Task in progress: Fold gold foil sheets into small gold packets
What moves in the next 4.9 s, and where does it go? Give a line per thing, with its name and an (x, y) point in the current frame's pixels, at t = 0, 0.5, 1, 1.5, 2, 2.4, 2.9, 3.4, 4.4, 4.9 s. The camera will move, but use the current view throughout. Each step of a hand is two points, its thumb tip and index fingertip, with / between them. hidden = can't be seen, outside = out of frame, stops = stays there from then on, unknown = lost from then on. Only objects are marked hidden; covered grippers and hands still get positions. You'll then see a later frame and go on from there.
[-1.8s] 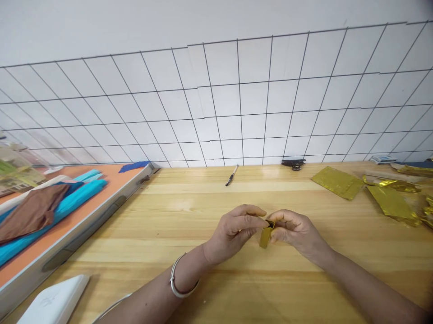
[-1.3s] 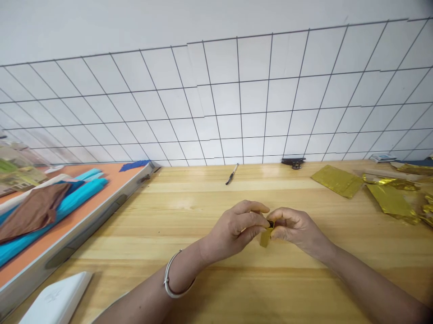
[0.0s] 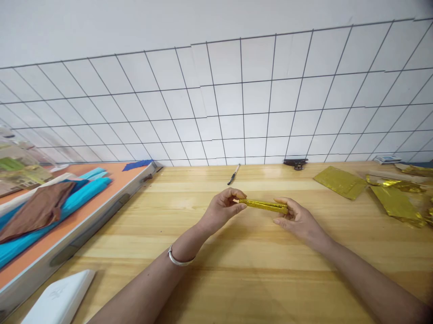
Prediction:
folded gold foil packet: (262, 205) (268, 211) (269, 226) (267, 227) stops
left hand: (246, 206)/(243, 199) (252, 219)/(248, 216) (266, 242)/(260, 239) (257, 216)/(261, 213) (259, 219)/(265, 218) (260, 220)/(264, 222) (262, 223)/(264, 226) (261, 223)/(263, 226) (262, 223)/(264, 225) (262, 221)/(262, 223)
right hand: (275, 220)/(276, 201) (278, 215)/(278, 199) (277, 225)/(272, 214) stops

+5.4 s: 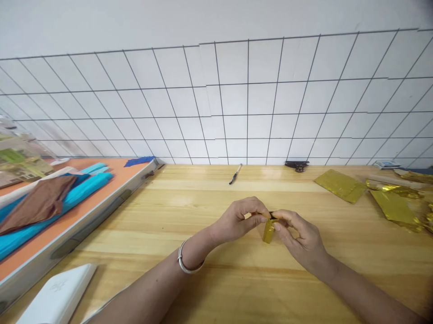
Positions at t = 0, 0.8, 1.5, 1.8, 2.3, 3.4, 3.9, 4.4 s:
folded gold foil packet: (269, 229) (270, 230) (270, 230) (269, 230) (270, 228) (273, 226) (273, 223) (273, 219)
left hand: (266, 219)/(269, 221) (268, 223)/(269, 222) (269, 220)/(267, 219) (270, 220)/(268, 218) (271, 222)/(267, 216) (273, 235)/(265, 227) (269, 241)/(261, 237) (267, 234)/(265, 224)
right hand: (279, 226)/(275, 217) (280, 228)/(275, 218) (279, 228)/(275, 218) (278, 228)/(275, 218) (276, 227)/(276, 213) (275, 227)/(276, 214) (268, 233)/(270, 228) (269, 229)/(270, 222)

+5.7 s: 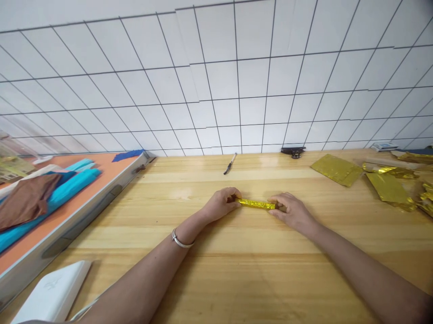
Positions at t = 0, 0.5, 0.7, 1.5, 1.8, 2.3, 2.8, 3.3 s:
folded gold foil packet: (257, 204) (257, 205) (257, 206) (264, 210) (260, 200) (207, 159) (203, 161) (201, 160)
left hand: (239, 204)/(240, 200) (241, 207)/(244, 203) (242, 206)/(245, 203) (266, 221)/(268, 217) (256, 209)/(256, 201) (202, 161)/(200, 158) (194, 165)/(195, 161) (184, 161)/(181, 158)
right hand: (272, 211)/(269, 202) (272, 210)/(269, 205) (272, 210)/(269, 205) (271, 214)/(267, 201) (276, 204)/(274, 189) (273, 206)/(270, 199) (270, 207)/(268, 202) (269, 208)/(268, 205)

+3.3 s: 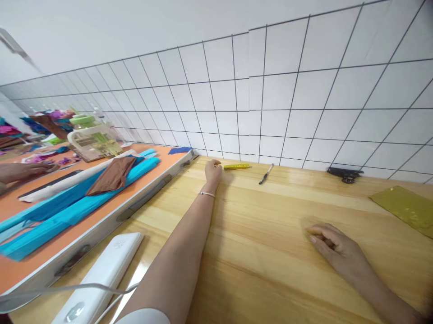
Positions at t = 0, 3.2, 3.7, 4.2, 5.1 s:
gold foil sheet with tan paper backing: hidden hidden (427, 200) (388, 206) (306, 218)

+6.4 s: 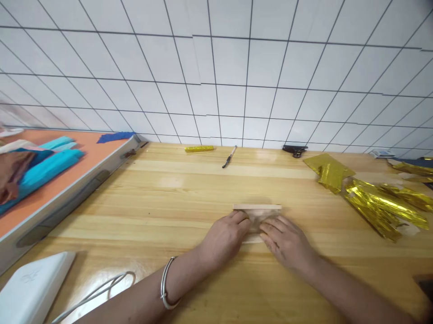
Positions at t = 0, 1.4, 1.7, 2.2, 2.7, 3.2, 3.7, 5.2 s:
gold foil sheet with tan paper backing: (257, 221) (262, 220) (265, 224) (263, 218) (260, 224) (256, 224) (256, 220) (264, 229)
left hand: (244, 231)/(250, 232) (239, 220)/(232, 219) (244, 220)/(241, 213) (233, 208)/(239, 207) (237, 208)/(239, 214) (237, 207)/(236, 210) (230, 212)/(227, 220) (252, 244)/(257, 229)
right hand: (263, 236)/(257, 229) (283, 221)/(284, 216) (280, 218)/(275, 206) (288, 210)/(283, 202) (281, 216)/(274, 217) (276, 219)/(274, 216) (286, 219)/(278, 214) (277, 211)/(279, 197)

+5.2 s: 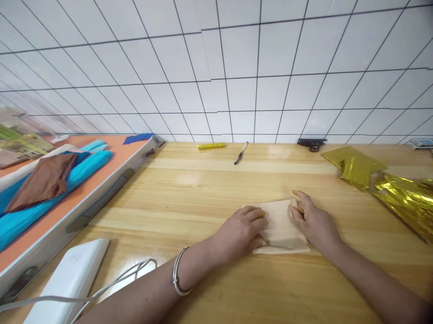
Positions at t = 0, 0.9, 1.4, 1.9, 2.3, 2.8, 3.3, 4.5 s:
gold foil sheet with tan paper backing: (279, 227) (273, 230) (274, 222) (274, 207) (281, 209) (269, 216) (269, 226) (268, 234)
left hand: (267, 241)/(272, 227) (252, 254)/(274, 239) (258, 232)/(261, 226) unknown
right hand: (294, 208)/(296, 193) (302, 257)/(281, 241) (294, 230)/(287, 220) (305, 210)/(298, 201) (310, 207)/(305, 193) (305, 231)/(297, 231) (297, 242)/(285, 240) (300, 260)/(303, 266)

